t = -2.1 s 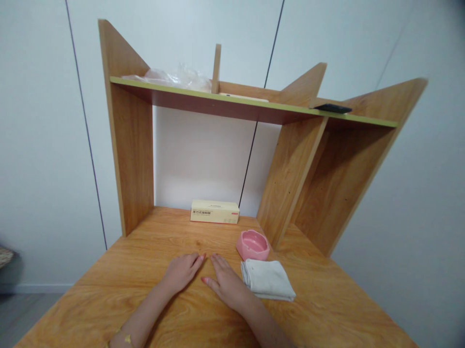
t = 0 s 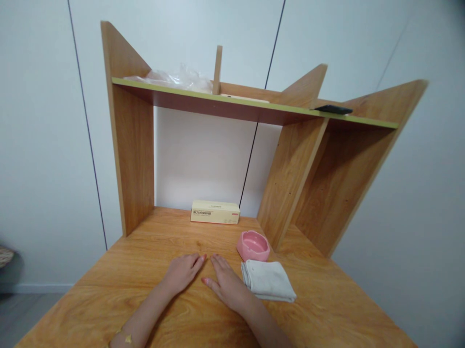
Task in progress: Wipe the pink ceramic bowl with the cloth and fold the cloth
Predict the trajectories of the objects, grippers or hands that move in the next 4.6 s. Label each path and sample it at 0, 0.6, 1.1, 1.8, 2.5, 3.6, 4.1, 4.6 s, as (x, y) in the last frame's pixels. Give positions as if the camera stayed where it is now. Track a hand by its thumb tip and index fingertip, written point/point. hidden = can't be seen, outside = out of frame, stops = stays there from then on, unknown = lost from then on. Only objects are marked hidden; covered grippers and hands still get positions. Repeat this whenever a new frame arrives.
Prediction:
pink ceramic bowl: (254, 246) (254, 246) (254, 246) (254, 246) (254, 246) (227, 236) (202, 236) (173, 236)
left hand: (205, 259)/(200, 270) (205, 259)/(200, 270) (205, 258)/(200, 270) (205, 258)/(199, 270) (205, 259)/(200, 270) (224, 285)/(219, 294) unknown
right hand: (204, 279)/(210, 258) (204, 279)/(211, 258) (204, 280)/(210, 258) (204, 280)/(210, 258) (205, 281)/(211, 258) (240, 238)/(235, 246) unknown

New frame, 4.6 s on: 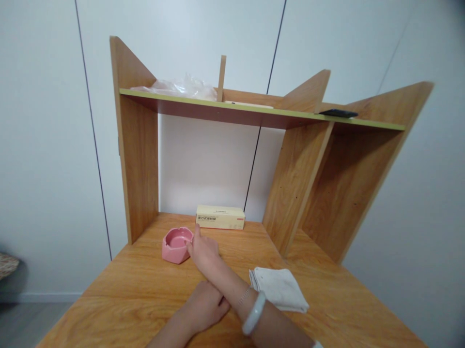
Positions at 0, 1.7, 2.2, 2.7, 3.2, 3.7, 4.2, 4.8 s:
white cloth: (279, 289) (165, 277) stops
right hand: (188, 244)/(196, 230) (183, 264)/(187, 259) (238, 275)/(227, 256) (242, 281)/(227, 257) stops

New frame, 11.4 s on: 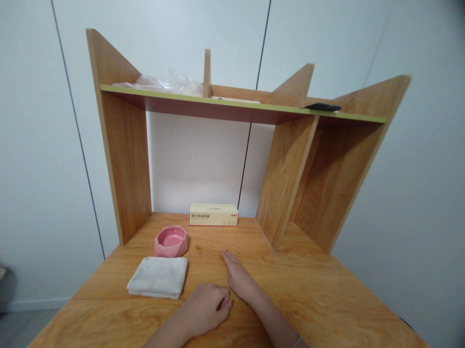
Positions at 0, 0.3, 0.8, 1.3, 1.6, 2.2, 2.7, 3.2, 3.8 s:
white cloth: (158, 276) (158, 276) (158, 276) (158, 276) (158, 276) (154, 276) (209, 261) (229, 256) (238, 250)
left hand: (228, 303)/(224, 315) (228, 303)/(224, 314) (228, 302)/(224, 314) (228, 302)/(224, 314) (227, 302)/(224, 314) (202, 259)/(200, 272) (164, 228)/(164, 241) (162, 239)/(159, 242) (164, 238)/(161, 235)
right hand: (232, 275)/(220, 254) (233, 274)/(220, 254) (233, 274)/(220, 254) (234, 275)/(220, 255) (233, 275)/(221, 255) (186, 281)/(183, 267) (226, 263)/(222, 255) (237, 260)/(234, 254) (250, 234)/(247, 235)

